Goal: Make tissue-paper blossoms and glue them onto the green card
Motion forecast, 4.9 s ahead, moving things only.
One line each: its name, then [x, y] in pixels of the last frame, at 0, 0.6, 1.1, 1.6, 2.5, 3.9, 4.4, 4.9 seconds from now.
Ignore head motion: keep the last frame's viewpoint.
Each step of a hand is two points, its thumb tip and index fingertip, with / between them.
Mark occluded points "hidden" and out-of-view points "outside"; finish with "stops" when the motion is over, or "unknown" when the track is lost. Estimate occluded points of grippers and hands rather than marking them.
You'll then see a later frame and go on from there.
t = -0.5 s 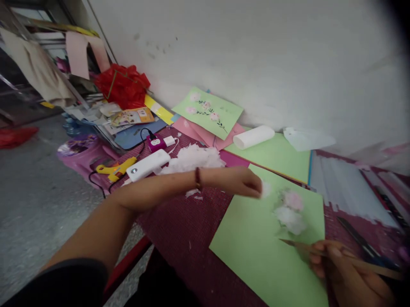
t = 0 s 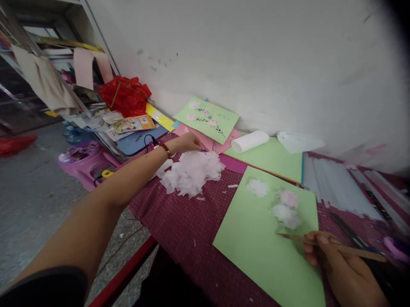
wooden stick tool: hidden [331, 248] [330, 245] [332, 244] [345, 251] [343, 254] hidden hidden
small white tissue piece: hidden hidden [245, 183] [270, 200] [281, 217] hidden hidden hidden
left hand: [198, 151]/[197, 152] [197, 150]/[197, 150] [243, 186]/[247, 183] [269, 197]/[271, 199] [275, 217]/[278, 216] [283, 199]/[285, 199] [222, 166]/[222, 168] [205, 155]/[206, 155]

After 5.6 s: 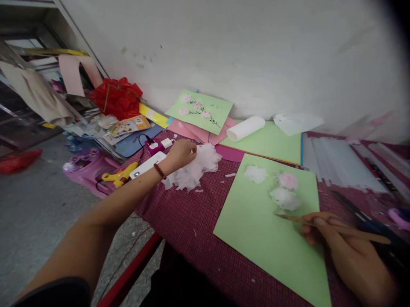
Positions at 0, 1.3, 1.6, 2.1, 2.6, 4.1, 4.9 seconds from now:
wooden stick tool: [332, 228] [370, 230] [354, 226] [341, 230] [336, 223] [329, 227] [332, 223]
small white tissue piece: hidden [248, 184] [281, 190] [278, 203] [277, 200] [285, 202] hidden
left hand: [196, 155]/[195, 154] [245, 187]/[246, 186] [276, 188]/[273, 191] [266, 201]/[271, 207] [271, 197]/[276, 201] [283, 197]/[280, 199] [235, 131]/[235, 136]
right hand: [313, 219]/[304, 227] [349, 217]/[338, 222] [339, 218]/[328, 220] [322, 220]/[312, 221] [322, 213]/[313, 217] [311, 218]/[302, 217] [319, 214]/[314, 219]

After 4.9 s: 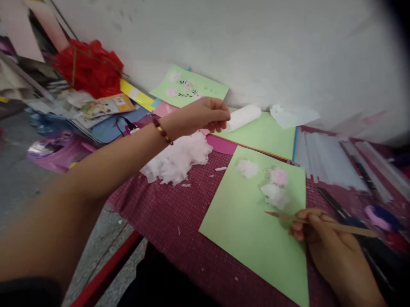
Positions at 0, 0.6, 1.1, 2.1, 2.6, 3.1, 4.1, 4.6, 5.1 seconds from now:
wooden stick tool: [320, 223] [317, 222] [317, 223] [323, 224] [332, 227] [313, 231] [314, 227] stops
small white tissue piece: hidden hidden [224, 172] [266, 187] [273, 199] [271, 197] hidden hidden hidden
left hand: [230, 120]/[229, 125] [200, 148]/[198, 151] [229, 162]/[232, 177] [263, 185]/[262, 185] [261, 192]/[271, 196] [262, 193]/[273, 197] [263, 189]/[262, 197] [199, 137]/[194, 142] [212, 146]/[207, 148]
right hand: [309, 213]/[302, 218] [302, 214]/[294, 217] [306, 214]/[296, 217] [311, 216]/[300, 215] [325, 218]/[311, 217] [299, 220]/[289, 218] unknown

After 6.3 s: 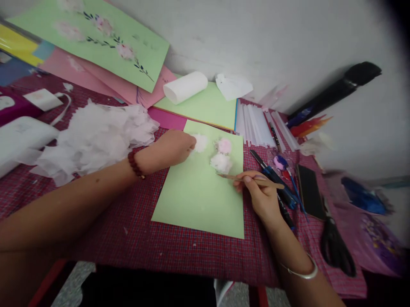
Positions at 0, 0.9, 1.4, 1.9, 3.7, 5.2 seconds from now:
wooden stick tool: [253, 181] [253, 177] [266, 179] [246, 185] hidden [262, 181]
small white tissue piece: [193, 152] [200, 165] [221, 165] [218, 167] hidden hidden
small white tissue piece: hidden [171, 145] [171, 145] [171, 145] [176, 144] [220, 170]
left hand: [186, 149]/[186, 153] [199, 163]/[200, 164] [214, 165]/[216, 168] [215, 165]/[217, 166] [171, 146]/[173, 148] [216, 166]/[216, 169]
right hand: [245, 177]/[239, 179] [247, 173]/[240, 174] [259, 173]/[251, 175] [239, 181]/[233, 183] unknown

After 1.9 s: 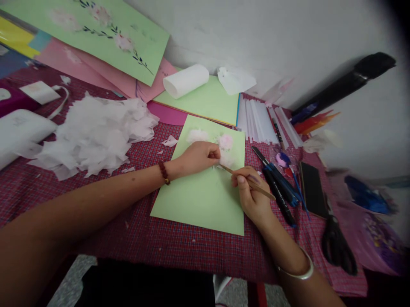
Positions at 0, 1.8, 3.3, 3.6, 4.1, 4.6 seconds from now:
wooden stick tool: [247, 182] hidden [263, 178] [254, 177] [230, 177] [251, 178]
small white tissue piece: [170, 141] [176, 139] [221, 166] [221, 164] hidden hidden
left hand: [215, 161]/[217, 162] [170, 141]/[173, 144] [216, 162]/[217, 166] [216, 162]/[218, 166] [218, 126]/[216, 131] [117, 85]/[115, 89]

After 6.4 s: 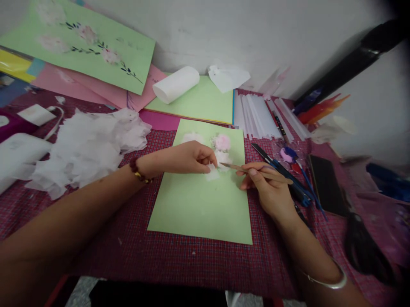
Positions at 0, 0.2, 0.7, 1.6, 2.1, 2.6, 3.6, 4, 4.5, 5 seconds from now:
wooden stick tool: [256, 172] [265, 173] [256, 182] [223, 179] [237, 180] [252, 181] [253, 183] [255, 183] [253, 182] [268, 175]
small white tissue piece: hidden hidden hidden hidden hidden hidden hidden hidden [121, 120] [179, 161]
left hand: [206, 171]/[212, 170] [208, 168]/[214, 165] [211, 165]/[215, 163] [209, 153]/[211, 150] [150, 84]/[148, 89] [141, 131]/[139, 131] [132, 122]/[126, 126] [135, 132]/[132, 129] [118, 126]/[117, 130] [178, 161]/[175, 157]
right hand: [250, 169]/[243, 169] [258, 170]/[251, 170] [245, 178]/[237, 181] [230, 195]/[223, 192] unknown

